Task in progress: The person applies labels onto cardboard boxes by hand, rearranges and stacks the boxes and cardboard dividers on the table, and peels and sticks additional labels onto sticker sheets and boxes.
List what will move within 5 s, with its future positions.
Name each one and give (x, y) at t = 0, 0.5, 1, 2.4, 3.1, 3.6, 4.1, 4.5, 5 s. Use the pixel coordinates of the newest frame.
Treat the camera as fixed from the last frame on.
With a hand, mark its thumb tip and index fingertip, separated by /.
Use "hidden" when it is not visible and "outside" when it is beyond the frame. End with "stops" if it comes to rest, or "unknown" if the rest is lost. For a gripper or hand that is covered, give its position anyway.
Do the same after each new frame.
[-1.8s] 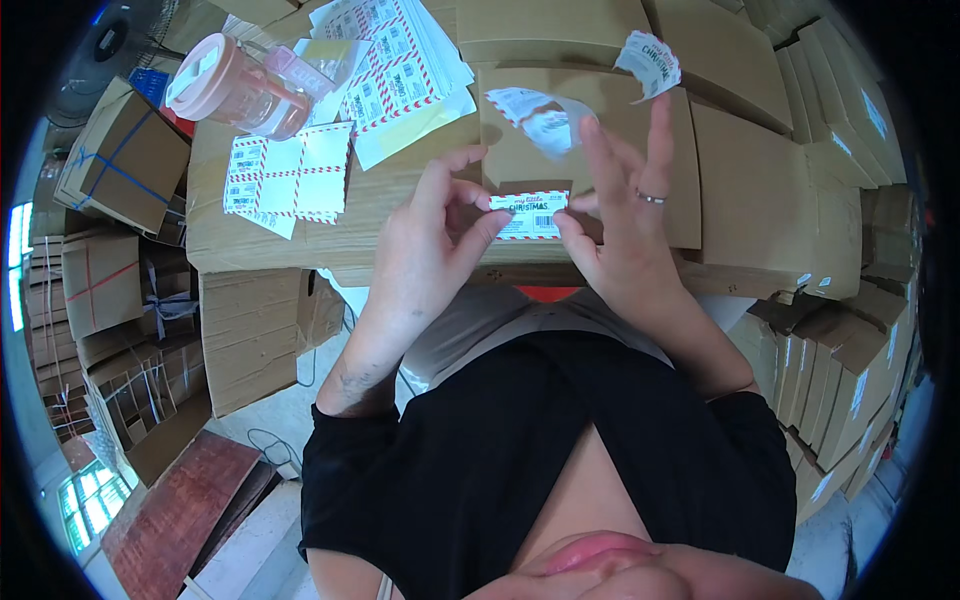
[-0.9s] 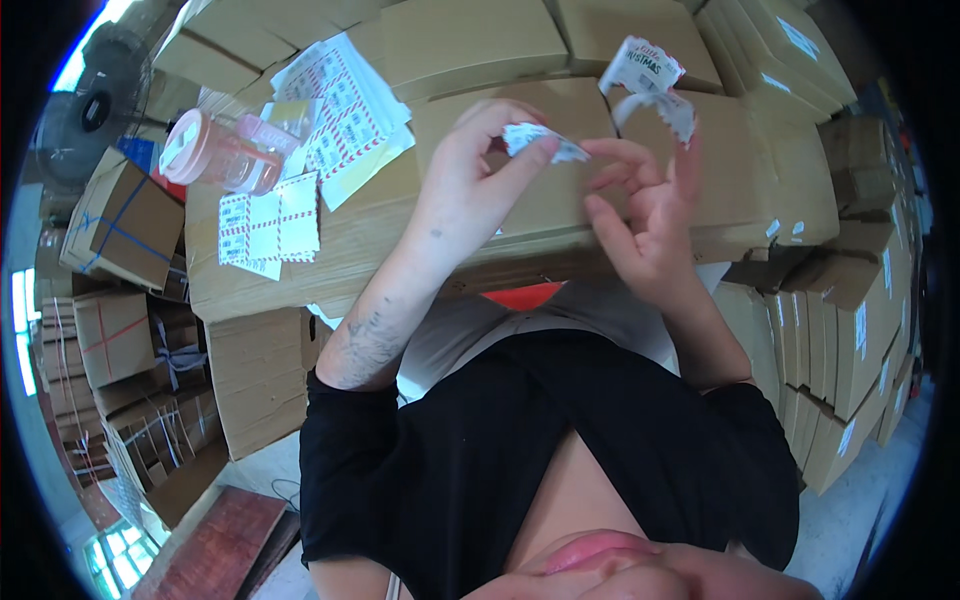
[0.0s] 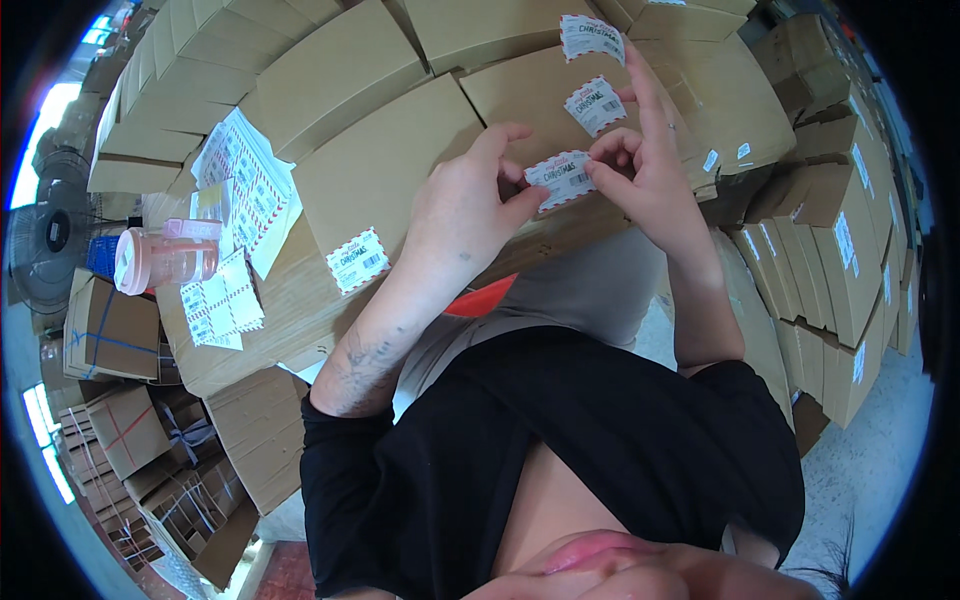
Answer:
Christmas label with striped border: (595, 105) (581, 88) (567, 73) (456, 37) (466, 23) (459, 29) (452, 35) stops
Christmas label with striped border: (593, 39) (588, 61) (638, 14) outside outside (317, 36) (286, 124) stops
left hand: (538, 194)/(521, 140) (534, 198)/(538, 132) (541, 114)/(520, 89) (438, 40)/(417, 27) (465, 58)/(469, 26) (324, 45)/(325, 41) (288, 137)/(283, 122) (289, 134)/(277, 113) (286, 136)/(262, 104)
right hand: (596, 165)/(627, 57) (595, 164)/(624, 55) (632, 128)/(656, 28) (485, 31)/outside (505, 18)/outside (377, 48)/(348, 20) (317, 105)/(318, 92) (320, 104)/(317, 85) (325, 103)/(306, 75)

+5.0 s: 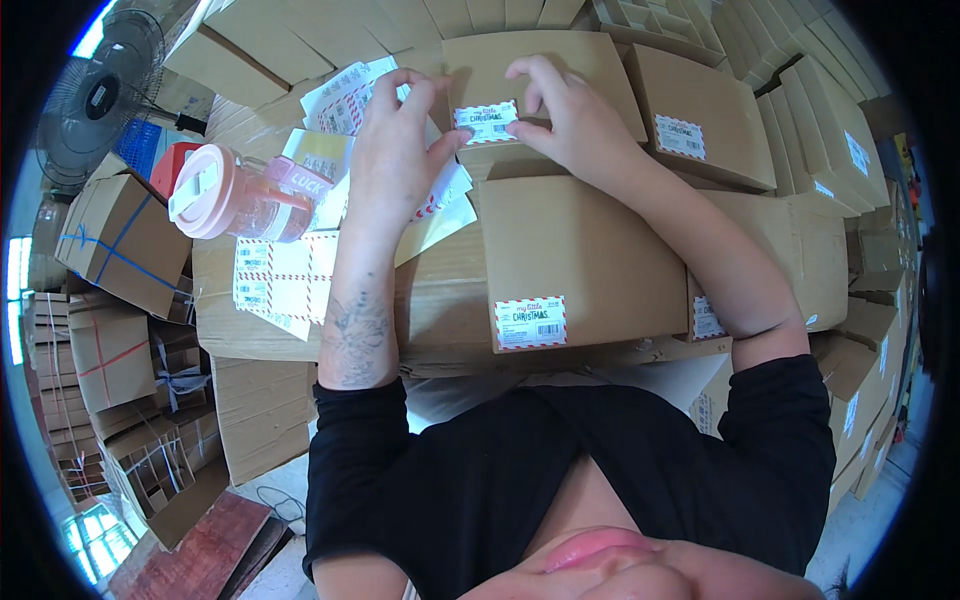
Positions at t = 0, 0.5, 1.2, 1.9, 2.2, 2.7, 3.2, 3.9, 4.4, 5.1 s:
pink lidded cup: (240, 199) (240, 199) (216, 201) (207, 247) stops
yellow sheet of small stickers: (315, 156) (315, 156) (326, 167) (341, 193) (363, 181) (359, 196) (355, 198) (355, 199) (353, 195) (344, 186)
small white sticker: hidden hidden hidden hidden hidden hidden hidden hidden (316, 89) (301, 74)
left hand: (462, 131)/(451, 80) (475, 198)/(471, 177) (283, 202)/(234, 203) (277, 269)/(206, 299) (337, 160)/(338, 150) (328, 132)/(341, 155) (331, 129)/(338, 154) (334, 127)/(341, 152) (292, 181)/(321, 161) (350, 188)/(369, 163)
right hand: (519, 118)/(518, 78) (534, 86)/(529, 63) (365, 201)/(350, 171) (383, 174)/(367, 133) (379, 172)/(365, 140) (371, 148)/(356, 142) (371, 147)/(350, 141) (367, 158)/(351, 159) (370, 144)/(329, 97) (353, 136)/(312, 79)

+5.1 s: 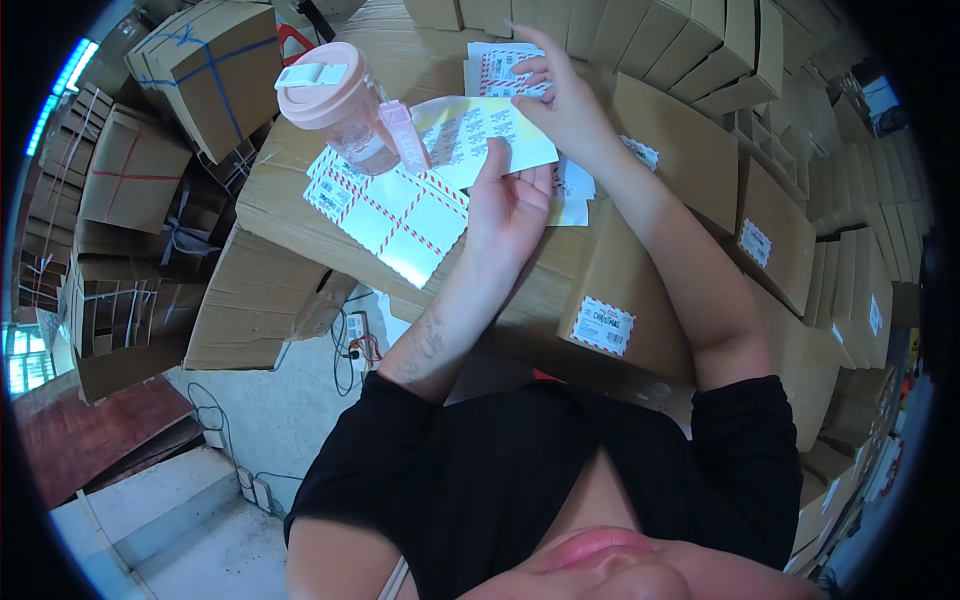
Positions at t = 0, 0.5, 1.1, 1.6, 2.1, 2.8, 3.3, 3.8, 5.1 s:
small white sticker: (509, 24) (451, 67) (467, 48) (472, 48) (454, 67) (466, 50) (469, 34) (458, 40) (696, 76)
small white sticker: hidden hidden hidden hidden hidden (501, 128) (501, 130) hidden (669, 135)
left hand: (488, 141)/(511, 130) (492, 141)/(512, 125) (490, 140)/(516, 125) (494, 143)/(514, 125) (492, 143)/(517, 127) (491, 141)/(518, 125) (480, 142)/(515, 122) (465, 150)/(512, 123) (472, 153)/(522, 134)
right hand: (516, 101)/(515, 34) (511, 113)/(462, 71) (506, 112)/(479, 53) (510, 110)/(483, 54) (512, 119)/(467, 77) (517, 127)/(478, 58) (518, 129)/(481, 48) (525, 131)/(472, 53) (672, 158)/(693, 86)

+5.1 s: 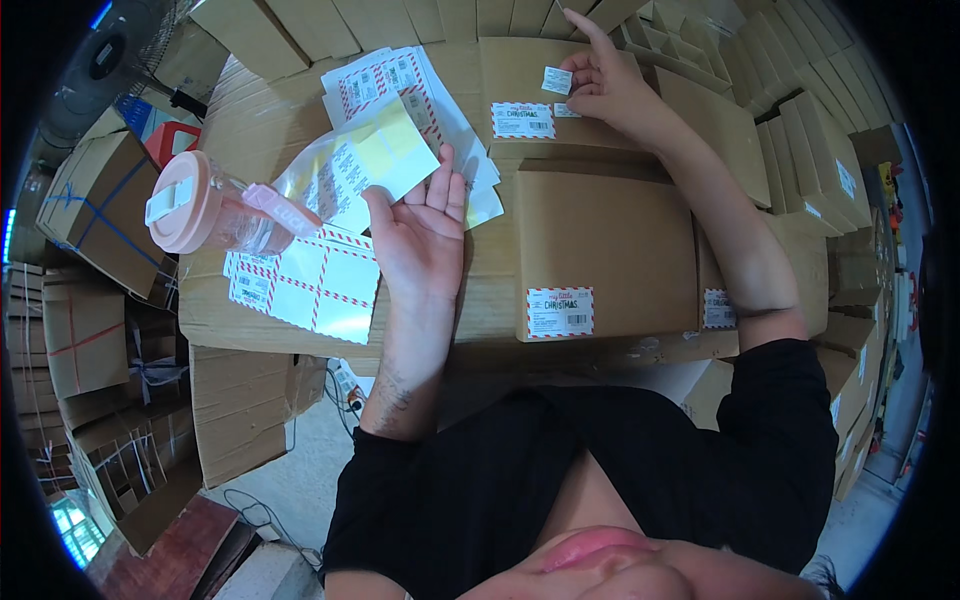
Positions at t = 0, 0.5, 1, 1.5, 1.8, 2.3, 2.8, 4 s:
small white sticker: (561, 6) (557, 11) (618, 43) (566, 12) (547, 38) (544, 32) (553, 27) hidden
small white sticker: (557, 79) (572, 52) (609, 106) (572, 80) (569, 87) (576, 89) (576, 83) (567, 86)
left hand: (362, 189)/(404, 146) (362, 188)/(404, 145) (359, 184)/(404, 147) (551, 178)/(548, 150) (550, 161)/(546, 134) (554, 167)/(549, 136) stops
right hand: (569, 102)/(564, 18) (588, 92)/(568, 2) (619, 145)/(620, 48) (585, 109)/(571, 21) (578, 117)/(555, 44) (584, 108)/(557, 39) (583, 116)/(563, 37) (579, 115)/(575, 18)

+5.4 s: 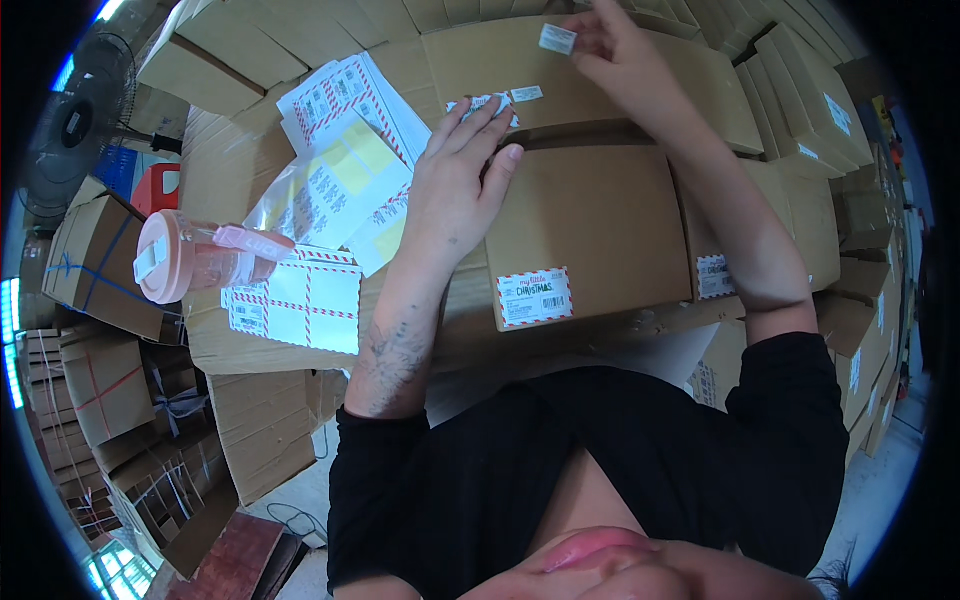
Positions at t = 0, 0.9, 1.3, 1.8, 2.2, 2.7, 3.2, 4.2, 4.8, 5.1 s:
small white sticker: hidden (572, 136) (573, 140) (572, 151) (593, 142) (744, 168) (738, 174) (690, 105) (683, 103) (684, 100)
small white sticker: (557, 39) (589, 259) (591, 261) (589, 265) (589, 269) (584, 282) stops
small white sticker: hidden hidden hidden hidden (588, 230) (745, 257) stops
left hand: (513, 150)/(508, 111) (564, 138)/(535, 99) (559, 134)/(535, 99) (558, 134)/(533, 99) (556, 133)/(533, 98) (541, 132)/(530, 99) (535, 129)/(525, 99) (535, 134)/(529, 100) (537, 133)/(528, 100) (465, 104)/(415, 86)
right hand: (574, 61)/outside (602, 263)/(591, 156) (603, 264)/(588, 160) (600, 269)/(587, 169) (609, 255)/(607, 165) (747, 252)/(748, 177) (741, 257)/(745, 182) (693, 101)/(694, 106) (680, 104)/(681, 99) (691, 104)/(730, 69)

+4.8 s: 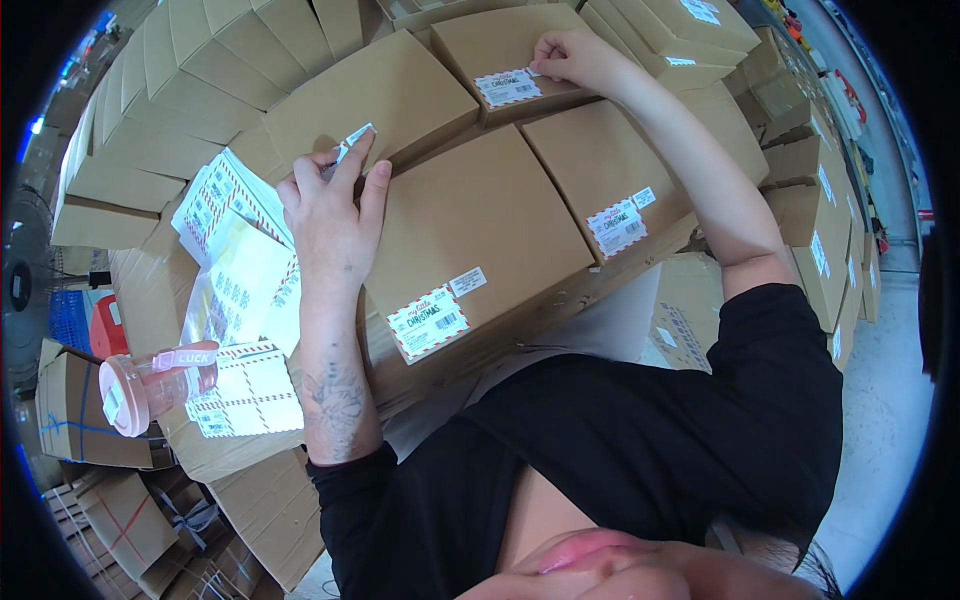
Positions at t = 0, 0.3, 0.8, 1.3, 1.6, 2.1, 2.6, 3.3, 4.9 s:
Christmas label with striped border: (507, 87) (507, 87) (507, 87) (507, 87) (606, 164) (635, 243) hidden hidden hidden
Christmas label with striped border: hidden (329, 168) (317, 154) (450, 70) (580, 101) (617, 194) (623, 208) (623, 201) hidden
small white sticker: (358, 133) (358, 133) (369, 126) (487, 41) (625, 60) (650, 158) (656, 168) (658, 163) hidden
flat brown cardboard box: (372, 108) (372, 108) (350, 104) (487, 42) (599, 41) (618, 135) (623, 143) (623, 137) outside
flat brown cardboard box: (513, 55) (513, 55) (513, 55) (513, 55) (657, 145) (658, 230) (663, 238) (661, 235) hidden
flat brown cardboard box: (473, 235) (473, 235) (473, 235) (473, 235) (473, 235) (473, 235) (473, 235) (473, 235) (751, 23)
flat brown cardboard box: (609, 172) (609, 172) (609, 172) (609, 172) (609, 172) (609, 172) (609, 172) (660, 256) hidden
left hand: (382, 169)/(366, 141) (320, 166)/(274, 166) (316, 160)/(248, 121) (450, 67)/(431, 70) (587, 130)/(518, 91) (600, 203)/(572, 173) (609, 229)/(586, 202) (609, 201)/(629, 183) outside
right hand: (528, 74)/(530, 67) (541, 68)/(571, 15) (556, 65)/(570, 24) (593, 18)/(564, 21) (753, 69)/(710, 36) (731, 146)/(705, 125) (731, 153)/(706, 132) (736, 159)/(706, 144) unknown

